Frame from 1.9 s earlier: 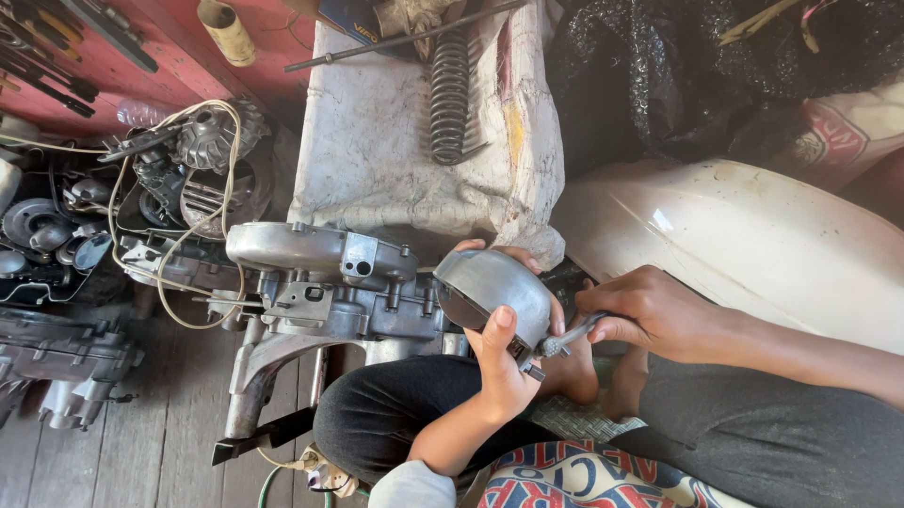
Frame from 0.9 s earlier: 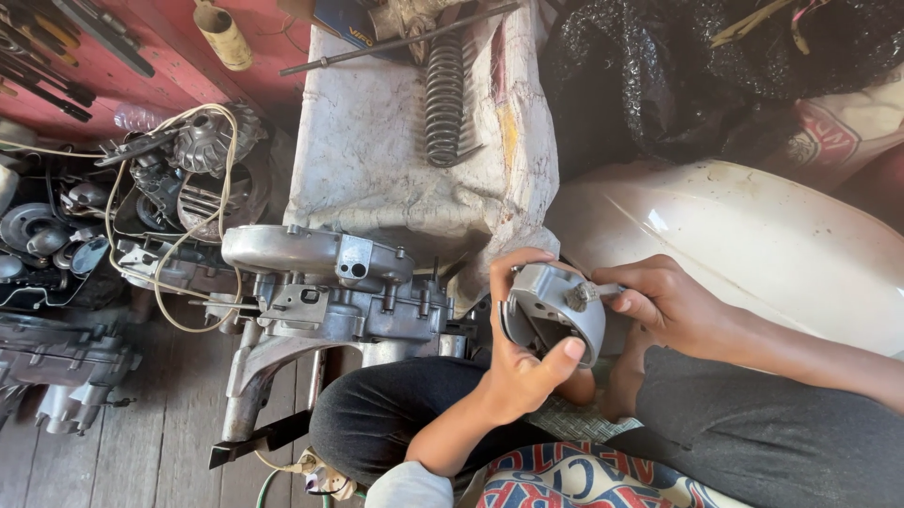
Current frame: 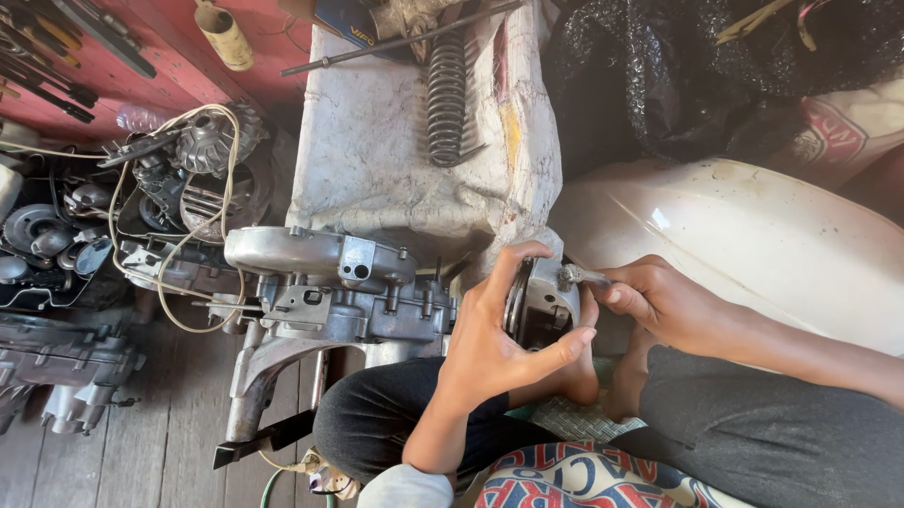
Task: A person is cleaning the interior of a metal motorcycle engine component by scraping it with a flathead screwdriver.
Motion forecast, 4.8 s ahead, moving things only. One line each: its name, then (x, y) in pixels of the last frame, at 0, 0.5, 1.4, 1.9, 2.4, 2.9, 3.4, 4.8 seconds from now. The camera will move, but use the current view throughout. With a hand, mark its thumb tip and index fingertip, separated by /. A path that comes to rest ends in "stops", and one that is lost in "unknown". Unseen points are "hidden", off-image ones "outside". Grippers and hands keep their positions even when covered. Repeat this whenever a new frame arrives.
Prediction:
domed silver metal engine cover: (542, 303) (536, 296) (498, 297) (502, 312) (559, 324) (534, 314) (527, 312) (526, 308)
small grey toothbrush: (596, 279) (590, 279) (589, 332) (601, 326) (632, 308) (612, 312) (599, 341) (591, 338)
left hand: (592, 337)/(554, 249) (588, 328)/(544, 250) (530, 322)/(481, 249) (518, 332)/(497, 259) (598, 377)/(571, 280) (524, 324)/(546, 262) (479, 300)/(543, 264) (482, 281)/(539, 254)
right hand: (605, 288)/(596, 318) (597, 285)/(624, 327) (599, 349)/(587, 329) (605, 337)/(615, 325) (632, 324)/(623, 305) (611, 328)/(601, 306) (604, 359)/(601, 331) (597, 356)/(590, 333)

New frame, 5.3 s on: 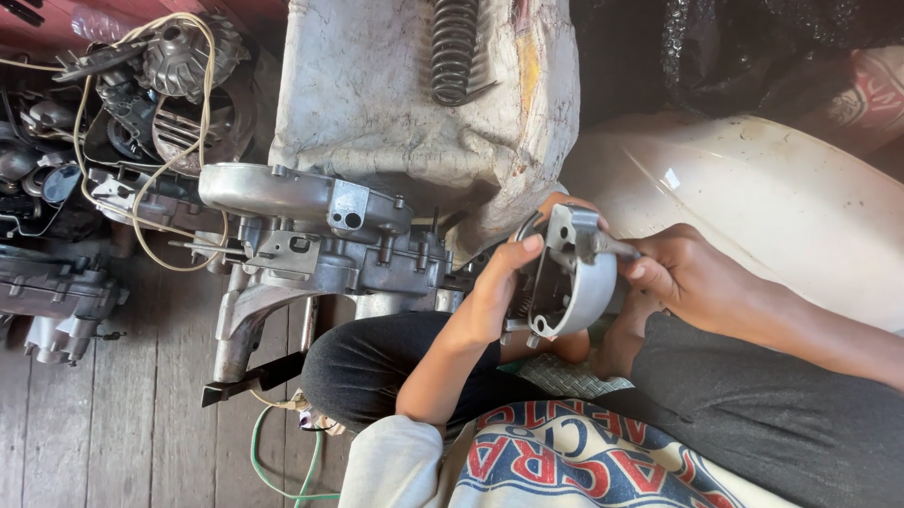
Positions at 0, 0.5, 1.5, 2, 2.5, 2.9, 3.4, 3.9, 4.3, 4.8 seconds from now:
domed silver metal engine cover: (571, 274) (573, 273) (565, 278) (561, 272) (567, 280) (557, 258) (565, 278) (579, 294) (570, 288) (568, 274)
small grey toothbrush: (621, 250) (628, 239) (628, 258) (601, 313) (628, 276) (608, 280) (613, 304) (642, 270) (621, 317) (629, 261)
left hand: (533, 241)/(597, 227) (535, 251)/(590, 219) (523, 240)/(594, 226) (518, 244)/(582, 224) (523, 248)/(597, 240) (515, 227)/(580, 205) (527, 251)/(591, 237) (545, 266)/(615, 248) (534, 265)/(606, 243) (524, 246)/(590, 225)
right hand: (629, 271)/(613, 277) (625, 257)/(634, 263) (630, 279)/(611, 275) (612, 329)/(607, 298) (635, 294)/(615, 274) (619, 298)/(616, 269) (630, 323)/(612, 300) (648, 289)/(655, 307) (632, 334)/(649, 323) (641, 282)/(646, 302)

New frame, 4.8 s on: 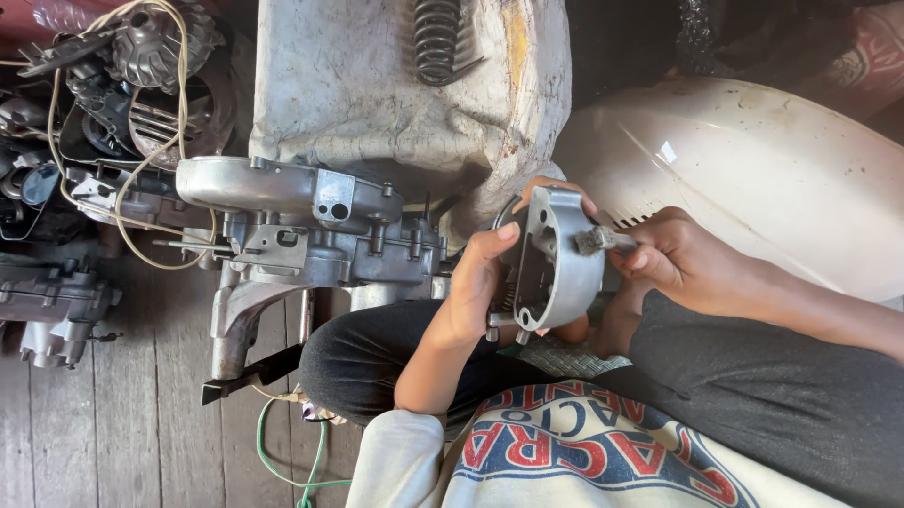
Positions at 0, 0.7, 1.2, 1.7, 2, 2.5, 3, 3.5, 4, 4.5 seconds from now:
domed silver metal engine cover: (555, 260) (544, 245) (533, 239) (525, 214) (518, 231) (502, 245) (503, 226) (496, 226) (492, 235) (497, 238)
small grey toothbrush: (621, 241) (570, 302) (590, 286) (606, 248) (619, 224) (609, 298) (627, 206) (588, 263) (624, 202) (594, 266)
left hand: (508, 233)/(577, 208) (491, 213)/(575, 193) (493, 252)/(557, 172) (566, 281)/(568, 157) (565, 310)/(502, 148) (522, 343)/(477, 157) (476, 291)/(524, 144) (535, 164)/(603, 185) (554, 141)/(631, 226) (546, 149)/(650, 188)
right hand: (633, 263)/(641, 283) (589, 315)/(587, 298) (607, 297)/(610, 243) (637, 235)/(631, 223) (650, 221)/(653, 204) (669, 283)/(629, 280) (669, 188)/(661, 200) (638, 221)/(615, 249) (714, 194)/(674, 189) (633, 230)/(617, 247)

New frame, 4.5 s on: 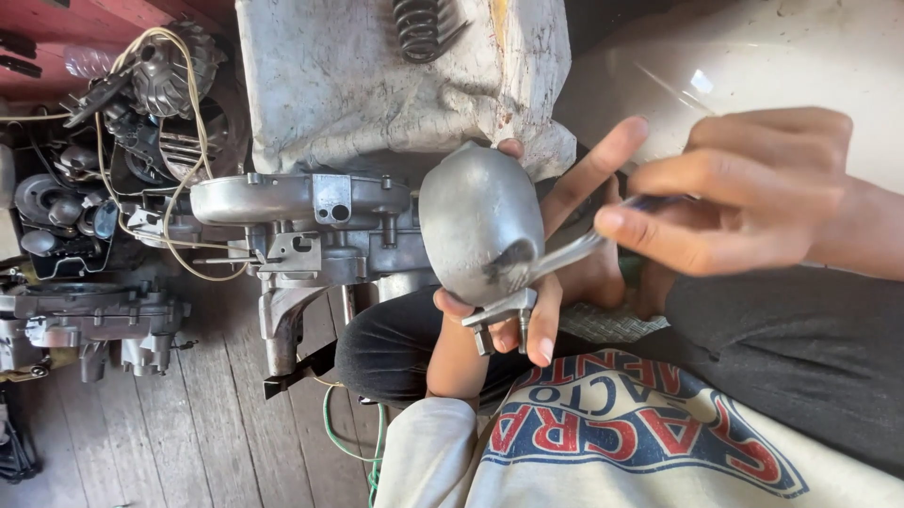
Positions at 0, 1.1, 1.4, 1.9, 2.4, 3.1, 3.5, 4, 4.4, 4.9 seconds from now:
domed silver metal engine cover: (482, 227) (482, 217) (489, 218) (488, 248) (508, 274) (524, 253) (520, 244) (530, 250) (535, 253) (539, 240)
small grey toothbrush: (582, 247) (614, 242) (657, 198) (603, 281) (611, 328) (622, 224) (608, 263) (623, 268) (626, 224) (606, 292)
left hand: (525, 123)/(637, 152) (512, 141)/(631, 139) (639, 127)/(586, 265) (484, 197)/(600, 161) (486, 354)/(490, 192) (508, 356)/(554, 165) (491, 315)/(540, 149) (472, 304)/(570, 151) (474, 261)/(573, 142) (473, 235)/(577, 144)
right hand: (623, 202)/(604, 224) (674, 204)/(732, 222) (718, 166)/(725, 164) (661, 259)/(752, 264) (652, 281)/(627, 322) (702, 207)/(651, 206) (646, 214)/(638, 244) (672, 204)/(645, 229) (659, 206)/(671, 178) (645, 223)/(635, 239)

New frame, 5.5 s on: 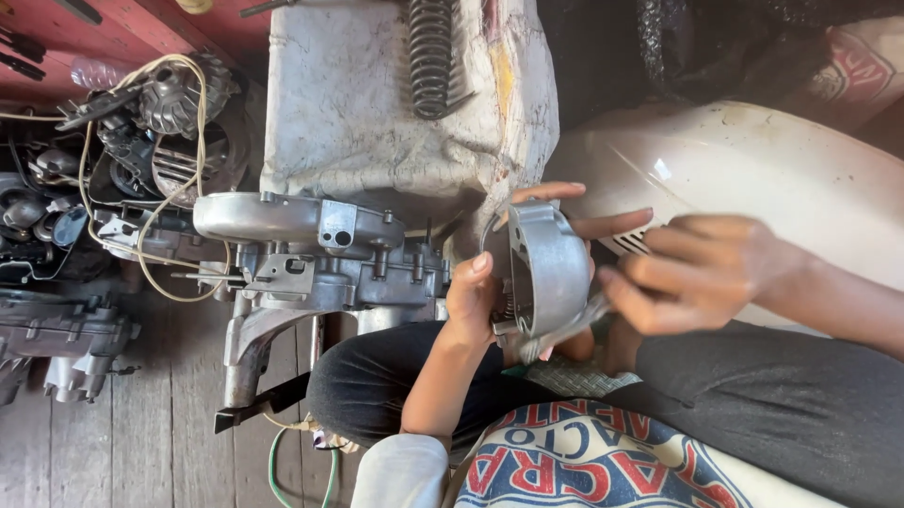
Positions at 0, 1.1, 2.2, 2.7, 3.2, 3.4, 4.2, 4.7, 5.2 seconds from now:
domed silver metal engine cover: (544, 270) (538, 260) (533, 260) (539, 260) (532, 256) (531, 259) (530, 255) stops
small grey toothbrush: (582, 319) (607, 248) (594, 306) (612, 259) (598, 279) (593, 298) (605, 258) (597, 254) (599, 282)
left hand: (491, 259)/(575, 186) (484, 244)/(567, 175) (474, 246)/(561, 181) (481, 245)/(570, 177) (473, 247)/(563, 175) (477, 248)/(560, 182) (473, 244)/(562, 170) (474, 237)/(558, 165) (468, 237)/(551, 165)
right hand: (621, 261)/(612, 272) (643, 237)/(648, 210) (615, 278)/(625, 247) (642, 248)/(663, 215) (626, 266)/(647, 234) (616, 271)/(639, 249) (632, 244)/(659, 220) (629, 243)/(658, 220) (626, 249)/(641, 237)

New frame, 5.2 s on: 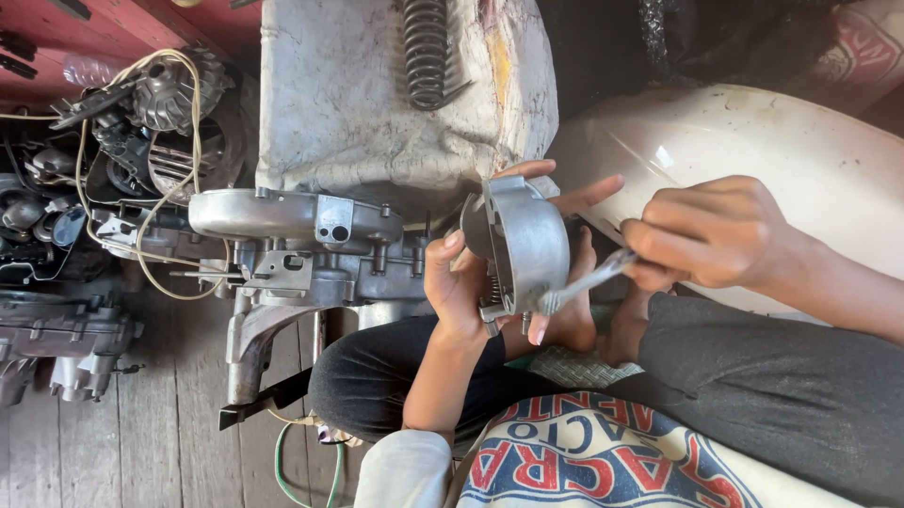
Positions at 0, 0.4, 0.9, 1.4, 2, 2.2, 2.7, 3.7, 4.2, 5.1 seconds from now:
small grey toothbrush: (596, 277) (596, 247) (589, 272) (595, 232) (575, 263) (586, 223) (580, 261) (595, 238) (587, 256) (579, 280)
right hand: (623, 242)/(637, 230) (624, 227)/(648, 211) (618, 243)/(633, 224) (628, 221)/(649, 199) (600, 240)/(625, 229) (612, 216)/(629, 192) (603, 236)/(627, 220) (627, 229)/(645, 194) (620, 240)/(643, 213) (611, 249)/(632, 231)

